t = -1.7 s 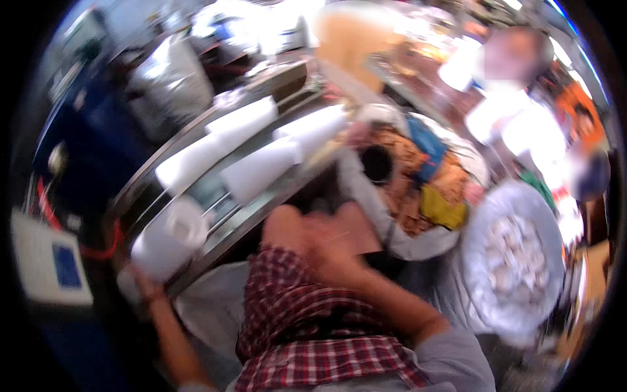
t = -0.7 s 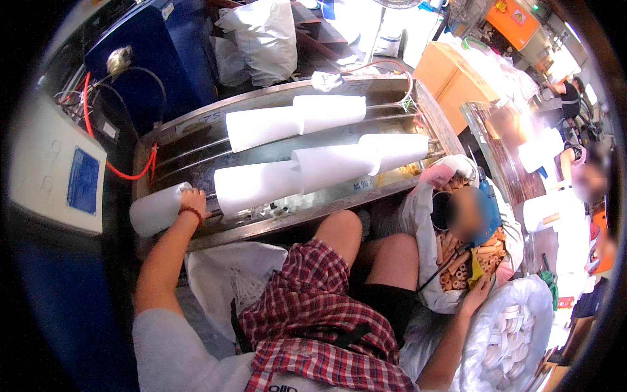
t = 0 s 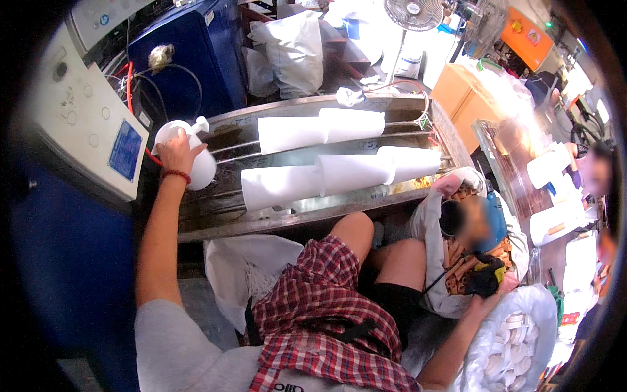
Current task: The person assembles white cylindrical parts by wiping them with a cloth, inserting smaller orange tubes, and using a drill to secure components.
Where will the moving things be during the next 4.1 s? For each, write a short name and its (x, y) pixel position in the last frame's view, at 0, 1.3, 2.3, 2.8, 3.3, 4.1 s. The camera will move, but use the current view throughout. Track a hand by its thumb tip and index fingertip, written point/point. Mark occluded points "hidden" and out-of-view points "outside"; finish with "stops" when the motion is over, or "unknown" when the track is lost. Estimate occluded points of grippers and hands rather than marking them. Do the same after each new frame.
white plastic jug: (186, 155) (305, 146) (343, 146) (322, 128) (367, 180) (336, 268)
yellow and grey cloth: (484, 275) (320, 115) (402, 126) (350, 182) (465, 209) (477, 280)
left hand: (202, 146)/(185, 139) (293, 163)/(275, 148) (290, 168)/(298, 158) (290, 165)/(317, 155) (325, 190)/(336, 182) (294, 245)/(286, 221)
right hand: (496, 278)/(498, 269) (325, 129)/(320, 113) (388, 142)/(409, 135) (340, 175)/(344, 161) (449, 208)/(472, 194) (501, 247)/(506, 247)

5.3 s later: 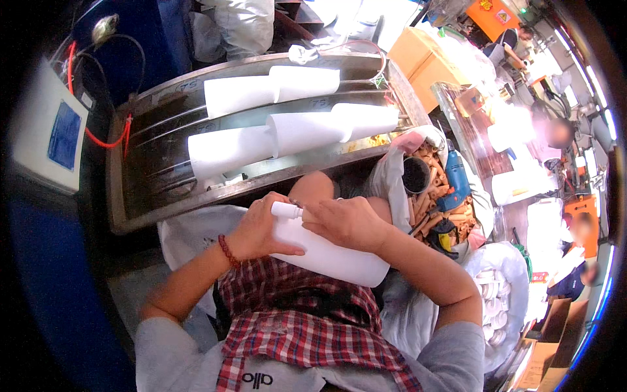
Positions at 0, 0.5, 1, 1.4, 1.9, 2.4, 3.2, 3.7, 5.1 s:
white plastic jug: (328, 252) (338, 254) (335, 253) (338, 258) (353, 256) (360, 190) (338, 109) (345, 123) (242, 100)
orange wooden handle tube: hidden hidden hidden hidden (337, 218) (320, 144) (314, 157) (311, 164) (223, 157)
white round lid: hidden hidden hidden hidden hidden hidden (488, 230) (403, 166) (311, 138)
left hand: (299, 253)/(290, 205) (308, 255)/(296, 206) (308, 256)/(297, 207) (306, 261)/(296, 212) (316, 239)/(323, 206) (319, 153)/(305, 154) (311, 143)/(316, 143) (326, 160)/(326, 155) (245, 147)/(234, 157)
right hand: (314, 227)/(311, 209) (317, 227)/(321, 207) (313, 227)/(314, 214) (304, 237)/(305, 220) (391, 241)/(396, 223) (490, 286)/(490, 294) (481, 253)/(504, 229) (394, 191)/(419, 148) (312, 139)/(319, 124)

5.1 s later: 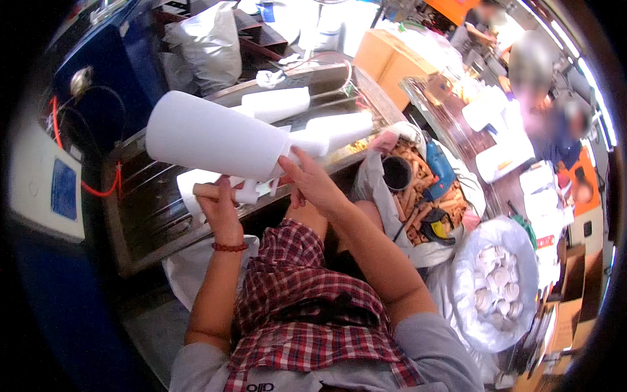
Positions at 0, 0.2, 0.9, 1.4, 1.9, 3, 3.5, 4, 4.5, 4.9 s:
white plastic jug: (216, 137) (230, 141) (164, 178) (186, 177) (244, 201) (320, 257) stops
yellow and grey cloth: (438, 226) (438, 226) (434, 194) (282, 223) (356, 217) (445, 222) stops
orange wooden handle tube: (209, 191) (214, 190) (153, 217) (161, 213) (197, 196) (314, 224) stops
white round lid: (284, 160) (286, 179) (204, 227) (221, 244) hidden hidden hidden hidden hidden hidden
blue electric drill: (439, 169) (439, 169) (439, 169) (439, 169) (439, 169) (440, 166) (451, 204) (406, 228) stops
left hand: (227, 178)/(219, 189) (223, 180)/(218, 186) (155, 207)/(158, 201) (162, 202)/(168, 197) (210, 192)/(211, 189) (378, 175)/(377, 176) (378, 174)/(378, 169) (320, 173)/(319, 173) (325, 184)/(327, 185) (329, 182)/(331, 183)
right hand: (284, 160)/(290, 144) (301, 181)/(295, 172) (426, 207)/(431, 199) (280, 225)/(286, 217) (383, 215)/(384, 206) (444, 175)/(433, 174) (452, 229)/(443, 226) (418, 253)/(406, 246) stops

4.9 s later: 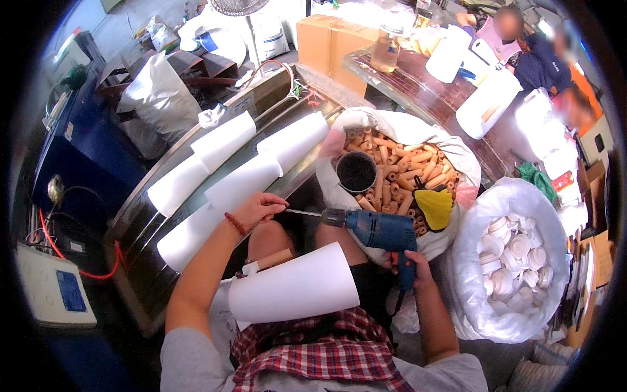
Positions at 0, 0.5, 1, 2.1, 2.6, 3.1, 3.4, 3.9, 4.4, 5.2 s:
white plastic jug: (292, 287) (292, 287) (292, 287) (296, 299) (265, 288) (267, 288) (274, 292) (284, 295) (293, 298) (300, 309)
orange wooden handle tube: (274, 259) (274, 259) (274, 259) (267, 265) (247, 247) (249, 246) (261, 246) (272, 249) (264, 263) hidden
blue electric drill: (383, 232) (383, 231) (384, 233) (383, 231) (380, 239) (379, 240) (378, 240) (378, 239) (388, 246) (412, 144)
small black screw: (285, 210) (279, 209) (281, 210) (281, 215) (274, 241) (271, 246) hidden hidden hidden hidden
left hand: (283, 209)/(287, 208) (279, 209)/(282, 210) (276, 212)/(279, 212) (269, 278)/(262, 265) (250, 253)/(245, 251) (254, 251)/(253, 243) (265, 253)/(262, 248) (277, 261)/(273, 249) (272, 274)/(264, 259) (266, 289)/(264, 272)
right hand: (407, 251)/(393, 245) (402, 252)/(389, 247) (401, 252)/(387, 250) (414, 244)/(396, 248) (413, 249)/(395, 252) (413, 251)/(396, 252) (412, 253)/(395, 251) (408, 255)/(397, 253) (417, 261)/(402, 256) (414, 155)/(408, 160)

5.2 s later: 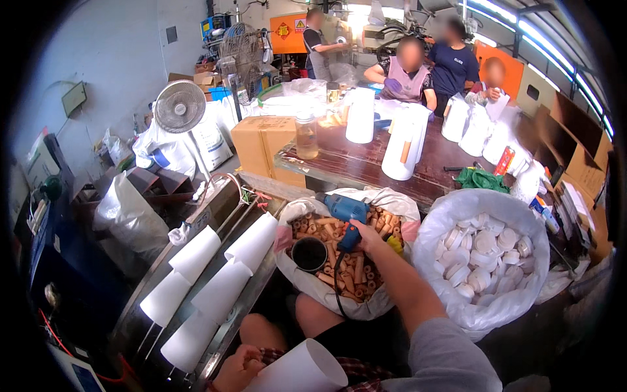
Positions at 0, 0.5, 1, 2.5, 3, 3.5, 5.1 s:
white plastic jug: (299, 372) (293, 376) (304, 219) hidden hidden hidden hidden
left hand: (262, 362)/(258, 352) (225, 341)/(233, 324) (137, 344)/(144, 337) outside outside outside outside
right hand: (353, 219)/(351, 225) (252, 368)/(252, 360) (325, 212)/(328, 216) (331, 273)/(322, 263) (316, 298)/(304, 293) (260, 350)/(249, 347) outside

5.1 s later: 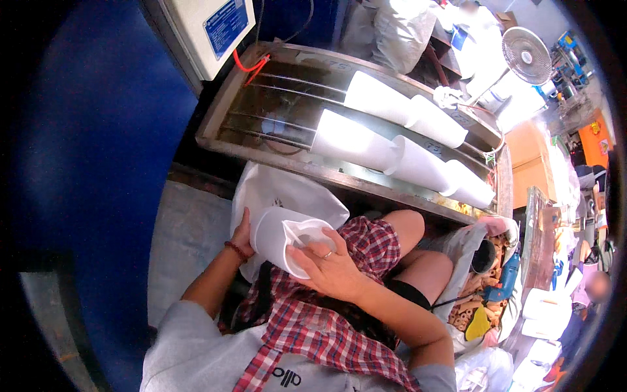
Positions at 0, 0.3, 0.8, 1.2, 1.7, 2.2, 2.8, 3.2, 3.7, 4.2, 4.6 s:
yellow and grey cloth: (477, 324) (477, 324) (477, 324) (477, 324) (477, 324) (477, 324) (477, 324) (477, 324) (477, 316) (453, 277) (387, 246)
white plastic jug: (289, 240) (290, 237) (320, 228) (308, 232) (310, 235) (339, 230) (410, 260) (396, 264) (402, 267) (407, 260) (415, 286)
left hand: (245, 206)/(271, 212) (239, 206)/(263, 208) (229, 197)/(265, 194) (224, 194)/(265, 197) (224, 196)/(268, 202) (274, 202)/(288, 207) (362, 217)/(365, 233) (361, 243)/(358, 225) (375, 272)/(375, 246) (386, 280)/(398, 255) (380, 294)/(398, 263)
right hand: (300, 278)/(289, 246) (298, 273)/(299, 242) (351, 276)/(353, 255) (337, 280)/(343, 251) (334, 277)/(343, 249) (367, 267)/(383, 243) (423, 304)/(437, 288) (431, 301)/(438, 288) (475, 323)/(481, 323) (458, 281)/(470, 271) (389, 245)/(400, 226)

